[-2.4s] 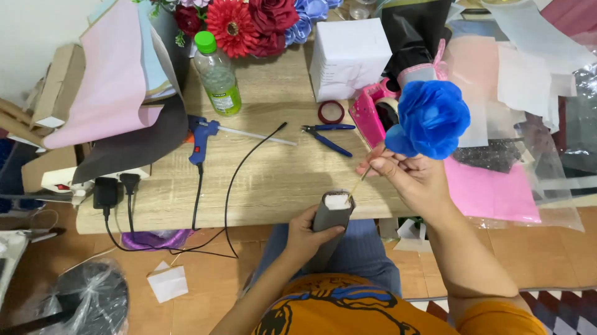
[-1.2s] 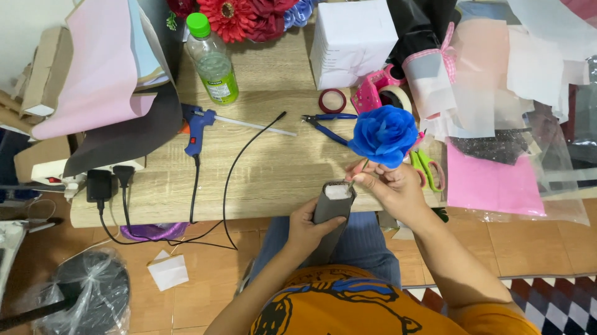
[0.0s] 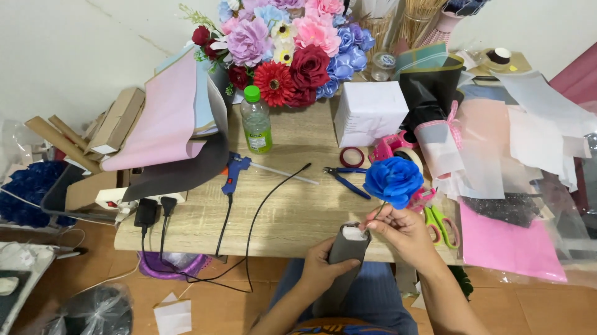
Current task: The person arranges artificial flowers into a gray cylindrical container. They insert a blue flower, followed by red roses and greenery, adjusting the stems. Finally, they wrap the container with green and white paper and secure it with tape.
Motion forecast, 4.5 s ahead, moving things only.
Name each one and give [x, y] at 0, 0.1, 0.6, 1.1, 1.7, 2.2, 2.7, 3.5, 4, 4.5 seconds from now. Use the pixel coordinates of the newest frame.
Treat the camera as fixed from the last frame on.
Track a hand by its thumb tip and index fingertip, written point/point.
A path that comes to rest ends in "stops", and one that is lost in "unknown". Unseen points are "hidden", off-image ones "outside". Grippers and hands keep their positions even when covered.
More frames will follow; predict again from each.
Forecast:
gray paper-wrapped container: [342, 265] [343, 265] [341, 263] [337, 264] [336, 266] [342, 267] [344, 264] [344, 238] [340, 245] [340, 251]
blue rose on a stick: [394, 181] [397, 180] [385, 160] [363, 144] [357, 145] [369, 152] [386, 152] [399, 124] [402, 153] [403, 174]
left hand: [358, 261]/[354, 240] [359, 262]/[354, 241] [356, 254]/[351, 234] [352, 248]/[343, 230] [350, 253]/[343, 237] [355, 253]/[352, 239] [359, 251]/[357, 235] [363, 231]/[355, 211] [357, 239]/[349, 218] [353, 245]/[351, 223]
right hand: [370, 225]/[371, 226] [372, 225]/[372, 225] [389, 207]/[380, 189] [374, 202]/[366, 190] [351, 208]/[355, 195] [362, 211]/[365, 209] [369, 211]/[368, 210] [377, 186]/[382, 177] [367, 198]/[374, 195] [363, 207]/[365, 205]

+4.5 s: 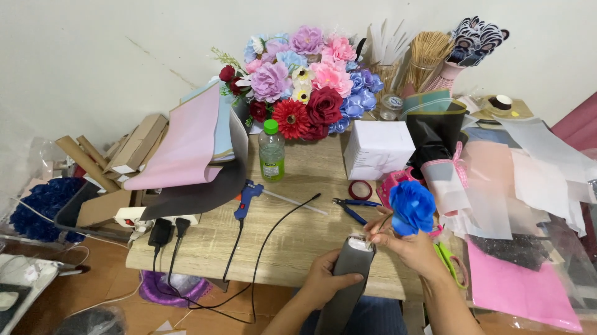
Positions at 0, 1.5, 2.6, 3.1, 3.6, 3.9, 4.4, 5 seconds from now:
gray paper-wrapped container: [348, 282] [346, 289] [349, 279] [330, 253] [332, 239] [328, 232] [331, 229] [333, 235]
blue rose on a stick: [411, 207] [407, 204] [407, 242] [377, 150] [357, 153] [366, 162] [368, 162] [363, 164]
small cream flower: [301, 76] [301, 76] [301, 76] [301, 76] [301, 76] [305, 81] [322, 31] [317, 79]
left hand: [362, 276]/[359, 254] [361, 278]/[360, 259] [360, 277]/[360, 257] [343, 237]/[344, 218] [336, 238]/[340, 224] [330, 238]/[341, 223] [331, 236]/[342, 222] [335, 238]/[343, 225]
right hand: [372, 238]/[375, 236] [382, 226]/[380, 218] [424, 217]/[376, 223] [402, 162]/[398, 153] [321, 69]/[312, 56] [311, 73]/[295, 76] [320, 47]/[311, 36] [330, 44]/[321, 36]

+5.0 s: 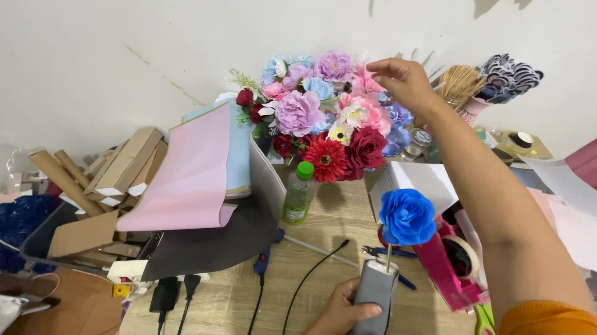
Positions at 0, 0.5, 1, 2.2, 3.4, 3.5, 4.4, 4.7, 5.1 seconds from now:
gray paper-wrapped container: [374, 301] [363, 301] [359, 298] [376, 305] [376, 317] [377, 318] [371, 311] [374, 306] [376, 308]
blue rose on a stick: [407, 217] [357, 210] [343, 202] [396, 200] [417, 214] [418, 215] [406, 237] [413, 239] [418, 239]
small red rose with green leaves: [284, 144] [284, 144] [284, 144] [284, 144] [284, 144] [284, 144] [283, 154] [278, 145] [278, 116]
large dark red rose: [367, 147] [367, 147] [367, 147] [369, 146] [380, 135] [382, 137] hidden hidden [370, 152]
left hand: [380, 308]/[382, 287] [367, 302]/[361, 268] [365, 296]/[357, 268] [382, 303]/[377, 274] [383, 313]/[378, 289] [383, 314]/[379, 287] [372, 326]/[376, 292] [375, 324]/[377, 295] [379, 327]/[381, 295]
right hand: [376, 79]/[367, 70] [420, 108]/[416, 106] [410, 131]/[405, 127] [398, 145]/[389, 138] [385, 144]/[383, 118] [385, 147]/[382, 124] [294, 147]/[274, 147] [283, 132]/[280, 134] [287, 118]/[284, 110]

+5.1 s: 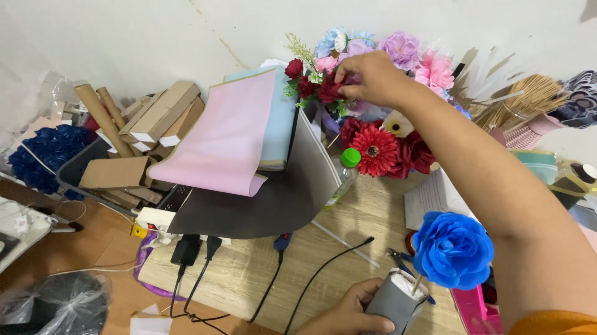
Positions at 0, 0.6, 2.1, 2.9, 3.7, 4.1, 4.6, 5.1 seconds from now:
gray paper-wrapped container: [392, 307] [377, 312] outside outside [461, 327] [458, 329] [459, 324] outside
blue rose on a stick: [453, 249] [382, 201] [544, 306] outside outside outside outside outside
small red rose with green leaves: [330, 89] [494, 62] outside outside outside outside outside outside
left hand: [392, 326]/[398, 295] [379, 311]/[388, 280] outside/[426, 328] [495, 334]/[482, 308] [493, 331]/[471, 301] [491, 331]/[470, 303] [485, 334]/[461, 304] outside
right hand: [340, 93]/[338, 84] [504, 71]/[505, 62] outside/[549, 329] outside outside outside outside outside

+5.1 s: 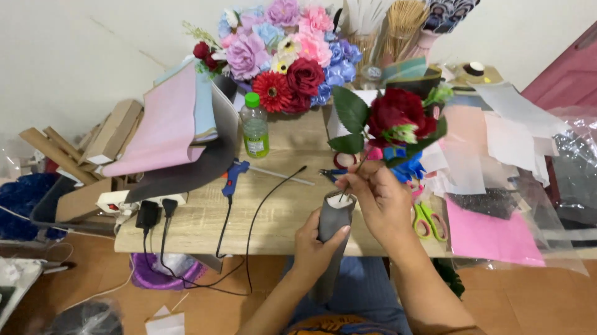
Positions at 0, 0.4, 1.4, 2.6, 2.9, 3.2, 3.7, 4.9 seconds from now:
gray paper-wrapped container: [331, 240] [331, 251] [328, 249] [328, 253] stops
blue rose on a stick: [406, 164] [387, 173] [388, 181] [374, 175] [375, 177] [381, 182] [383, 186] [396, 195]
small red rose with green leaves: [399, 116] [373, 135] [379, 140] [335, 165] [336, 165] [340, 180] [335, 186] [342, 211]
left hand: [345, 228]/[335, 206] [346, 234]/[333, 214] [341, 240]/[332, 217] [341, 237]/[337, 220] [341, 242]/[335, 220] [341, 243]/[335, 222] [343, 244]/[337, 221] [345, 246]/[340, 233]
right hand: [354, 178]/[355, 179] [340, 186]/[340, 182] [340, 187]/[338, 187] [330, 204]/[344, 217] [330, 196]/[335, 201] [337, 206]/[347, 218] [337, 214]/[354, 225] [337, 232]/[347, 226]

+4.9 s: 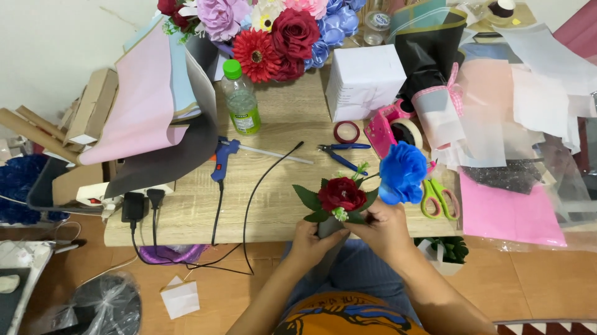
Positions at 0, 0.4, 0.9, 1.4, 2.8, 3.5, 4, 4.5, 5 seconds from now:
gray paper-wrapped container: [326, 242] [328, 241] [324, 239] [325, 250] [326, 252] [324, 246] [327, 248] [335, 253] [317, 231]
blue rose on a stick: [403, 173] [407, 178] [386, 156] [401, 175] [374, 176] [343, 159] [372, 158] [462, 121] outside
small red rose with green leaves: [341, 195] [343, 197] [332, 184] [343, 201] [331, 201] [310, 186] [324, 193] [332, 200] [264, 162]
left hand: [346, 231]/[341, 217] [345, 230]/[339, 209] [338, 223]/[332, 206] [339, 223]/[338, 211] [325, 212]/[332, 204] [320, 204]/[316, 191] [331, 208]/[327, 195] [339, 215]/[336, 205] [288, 181]/[296, 167]
right hand: [337, 218]/[348, 211] [339, 210]/[348, 213] [353, 229]/[379, 206] [351, 211]/[342, 197] [350, 187]/[355, 180] [335, 204]/[336, 202] [342, 199]/[341, 196] [382, 166]/[382, 174] outside

